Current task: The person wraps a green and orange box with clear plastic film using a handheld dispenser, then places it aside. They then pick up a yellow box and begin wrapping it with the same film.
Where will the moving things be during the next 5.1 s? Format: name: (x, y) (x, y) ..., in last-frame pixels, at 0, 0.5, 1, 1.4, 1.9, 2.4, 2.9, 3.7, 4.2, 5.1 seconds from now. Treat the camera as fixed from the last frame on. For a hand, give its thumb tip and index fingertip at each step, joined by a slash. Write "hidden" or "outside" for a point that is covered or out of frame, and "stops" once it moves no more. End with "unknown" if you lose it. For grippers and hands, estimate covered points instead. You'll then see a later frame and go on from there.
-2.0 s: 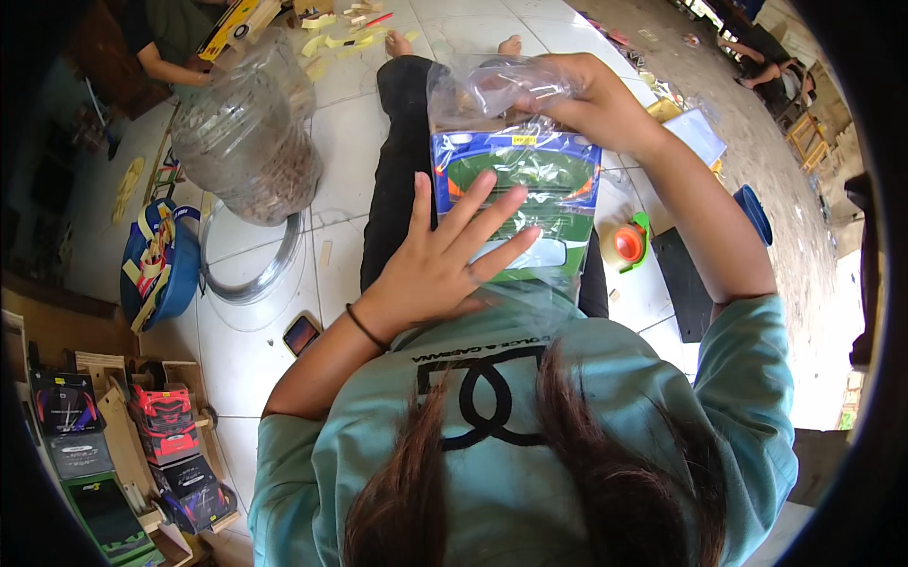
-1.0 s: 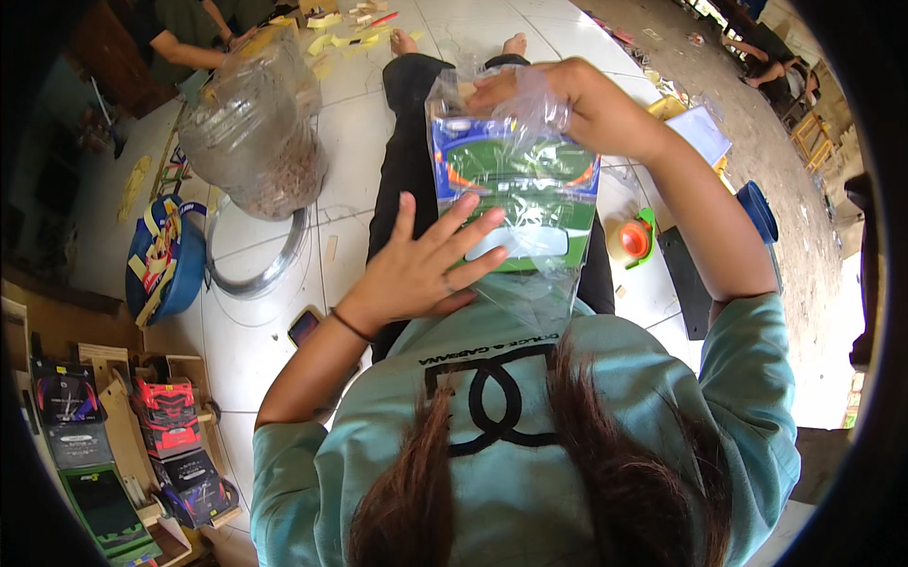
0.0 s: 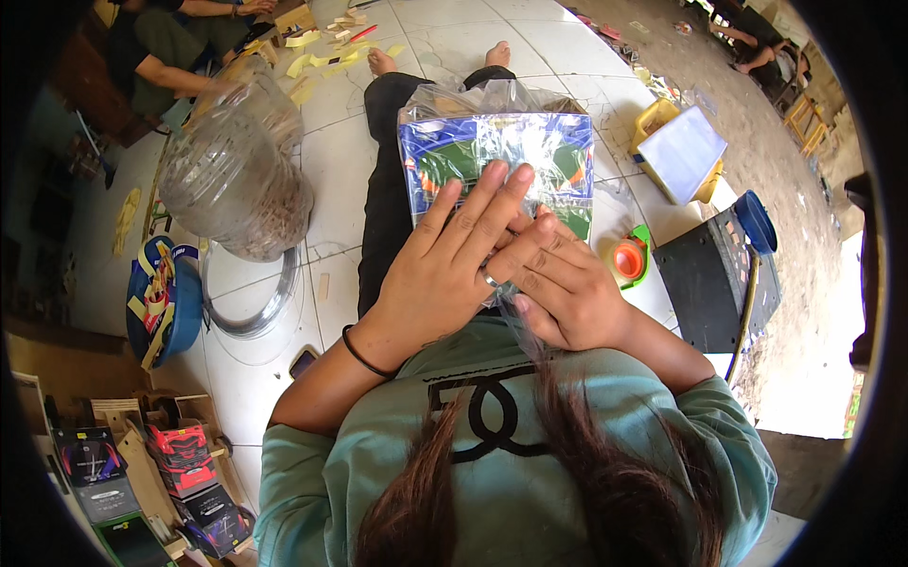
green toy bus in clear plastic wrap: (497, 184) (471, 78) (474, 68) (473, 79) (469, 74) (469, 76) (469, 95) (457, 42) (485, 60) (480, 92)
green and orange tape dispenser: (629, 258) (631, 265) (688, 148) (363, 34) outside (674, 96) (606, 181) (590, 188) (590, 188) hidden
left hand: (503, 258)/(540, 206) (482, 163)/(501, 66) (491, 148)/(495, 74) (486, 144)/(492, 78) (476, 141)/(488, 80) (466, 151)/(477, 92) (389, 220)/(351, 106) outside (472, 14)/outside (423, 97)/(361, 49)
right hand: (517, 299)/(497, 261) (630, 264)/(650, 273) (707, 159)/(692, 142) (444, 10)/(349, 16) outside (718, 138)/(671, 90) (609, 185)/(593, 172) (567, 169)/(596, 134) (590, 47)/(542, 25) outside

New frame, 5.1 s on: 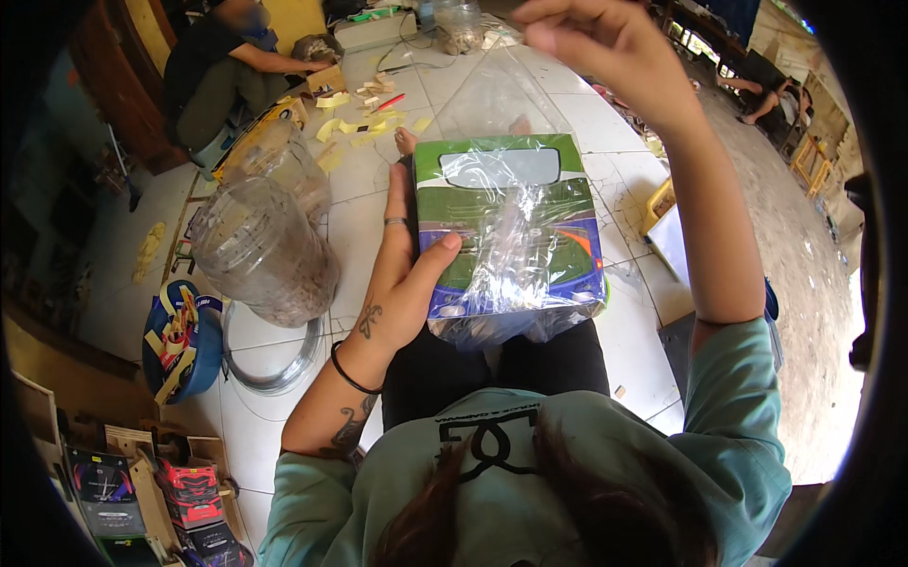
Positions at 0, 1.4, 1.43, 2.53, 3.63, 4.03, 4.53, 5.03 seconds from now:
green toy bus in clear plastic wrap: (508, 231) (508, 234) (508, 233) (509, 245) (495, 254) (489, 249) (507, 248) (469, 242)
green and orange tape dispenser: hidden hidden hidden (423, 221) (692, 270) (671, 306) (597, 307) (601, 305)
left hand: (459, 236)/(401, 165) (519, 309)/(524, 246) (519, 309)/(523, 249) (525, 306)/(528, 258) (499, 323)/(506, 287) (497, 338)/(489, 288) (403, 283)/(420, 216) (360, 149)/(415, 161)
right hand: (530, 68)/(518, 43) (599, 283)/(618, 264) (595, 288)/(613, 271) (441, 238)/(360, 222) (730, 298)/(703, 272) (676, 298)/(666, 290) (603, 307)/(609, 287) (567, 163)/(524, 150)

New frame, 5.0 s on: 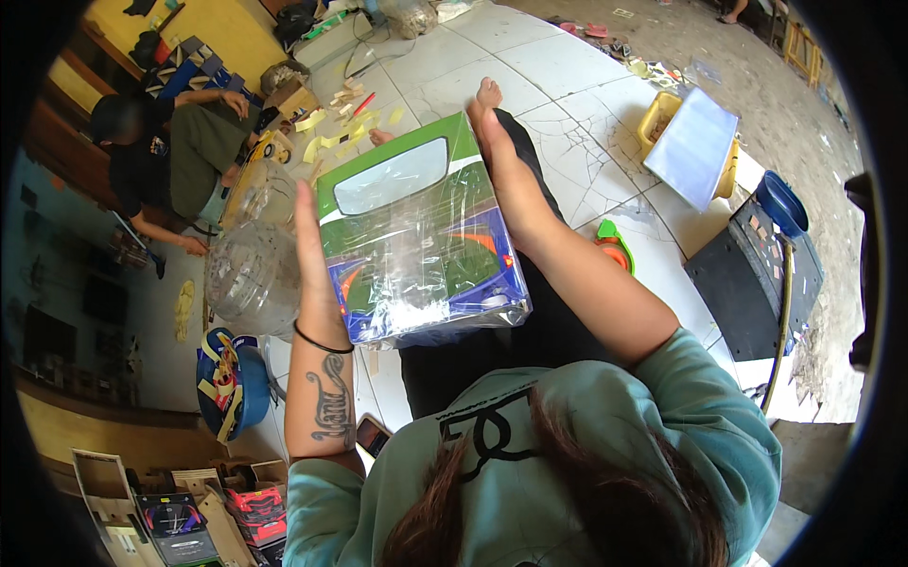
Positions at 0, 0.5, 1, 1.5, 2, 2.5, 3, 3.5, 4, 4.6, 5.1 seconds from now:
green toy bus in clear plastic wrap: (421, 234) (445, 298) (345, 198) (398, 288) (422, 284) (439, 269) (473, 269) (459, 288) (455, 295) (461, 293) (443, 308)
left hand: (289, 186)/(356, 171) (353, 206)/(405, 199) (487, 248)/(386, 228) (421, 445)/(459, 410) (261, 312)/(293, 285) (359, 253)/(399, 244) (395, 296)/(422, 266) (449, 366)/(403, 309) (443, 330)/(436, 319) (435, 336)/(431, 330) (451, 301)/(443, 292)
right hand: (490, 123)/(459, 121) (475, 159)/(454, 187) (305, 128)/(329, 151) (345, 309)/(330, 269) (498, 141)/(512, 125) (470, 178)/(442, 198) (531, 253)/(514, 251) (540, 339)/(530, 256) (502, 314)/(500, 295) (521, 309)/(526, 298) (459, 286)/(464, 283)

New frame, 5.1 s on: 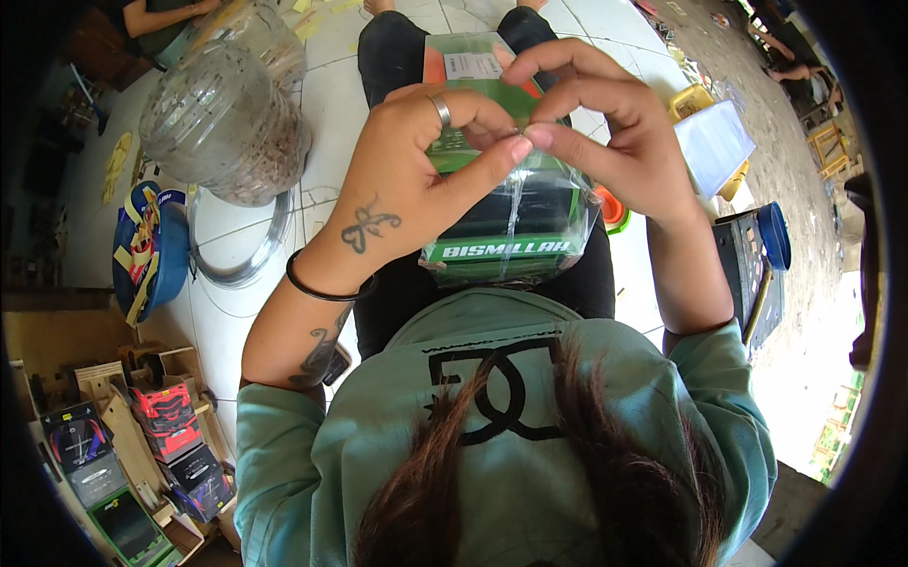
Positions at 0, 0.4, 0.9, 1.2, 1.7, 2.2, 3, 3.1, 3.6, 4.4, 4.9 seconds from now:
left hand: (516, 157)/(507, 143) (457, 218)/(454, 176) (517, 174)/(510, 143) (520, 151)/(514, 143) (511, 164)/(499, 148) (505, 164)/(497, 146) (503, 147)/(496, 154) (512, 151)/(498, 153) (505, 169)/(492, 156) (494, 191)/(481, 172) (484, 190)/(478, 173)
right hand: (536, 141)/(542, 139) (562, 211)/(556, 177) (542, 158)/(551, 160) (547, 145)/(550, 145) (544, 159)/(535, 141) (538, 161)/(545, 150) (530, 176)/(527, 137) (532, 179)/(533, 145) (537, 167)/(540, 158) (534, 183)/(538, 164) (556, 186)/(560, 170)

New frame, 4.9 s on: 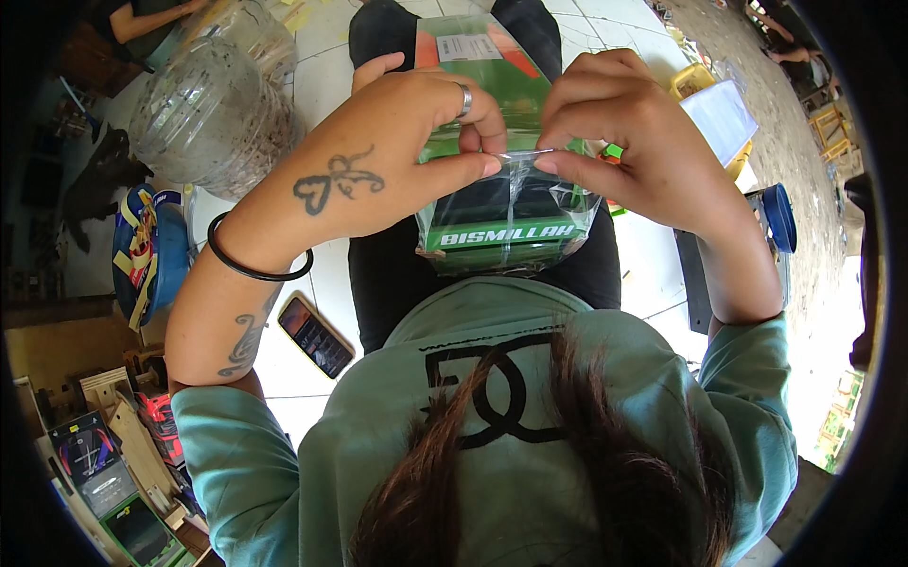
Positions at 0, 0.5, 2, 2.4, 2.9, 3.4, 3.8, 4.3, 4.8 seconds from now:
left hand: (482, 174)/(475, 156) (445, 178)/(443, 158) (419, 179)/(414, 165) (498, 165)/(492, 150) (503, 177)/(494, 159) (485, 177)/(482, 169) (476, 181)/(470, 166) (498, 171)/(489, 165) (493, 184)/(481, 186)
right hand: (558, 168)/(562, 150) (531, 171)/(541, 158) (545, 178)/(551, 171) (540, 173)/(538, 162) (537, 180)/(544, 159) (545, 183)/(551, 162) (536, 181)/(541, 172) (530, 181)/(529, 162) (582, 180)/(587, 160)

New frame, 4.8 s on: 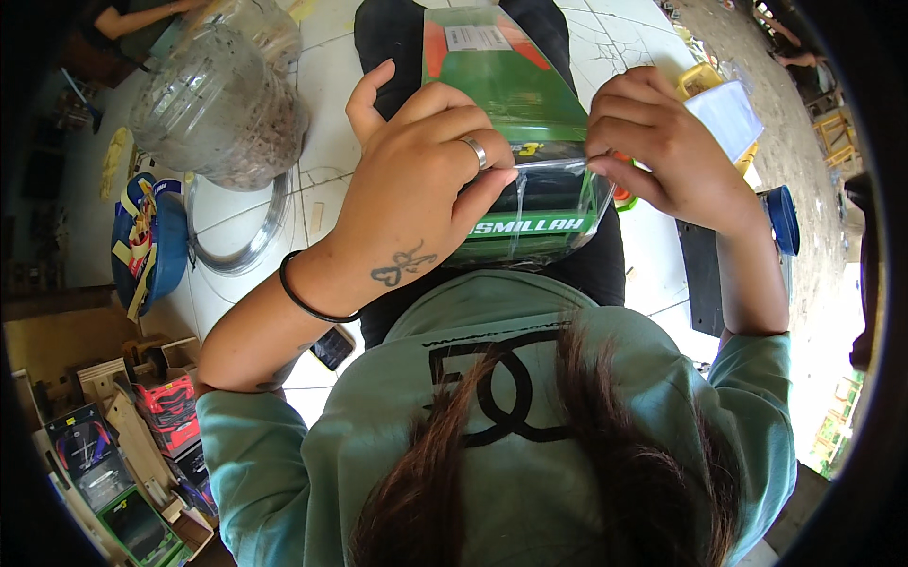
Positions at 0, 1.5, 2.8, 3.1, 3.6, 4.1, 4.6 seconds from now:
left hand: (504, 173)/(491, 175) (501, 161)/(489, 152) (487, 173)/(479, 161) (504, 168)/(496, 154) (490, 165)/(482, 150) (493, 167)/(484, 163) (489, 172)/(474, 164)
right hand: (594, 172)/(599, 152) (536, 177)/(531, 156) (535, 176)/(538, 164) (535, 176)/(534, 158) (540, 183)/(525, 159) (555, 176)/(559, 159) (544, 169)/(551, 162)

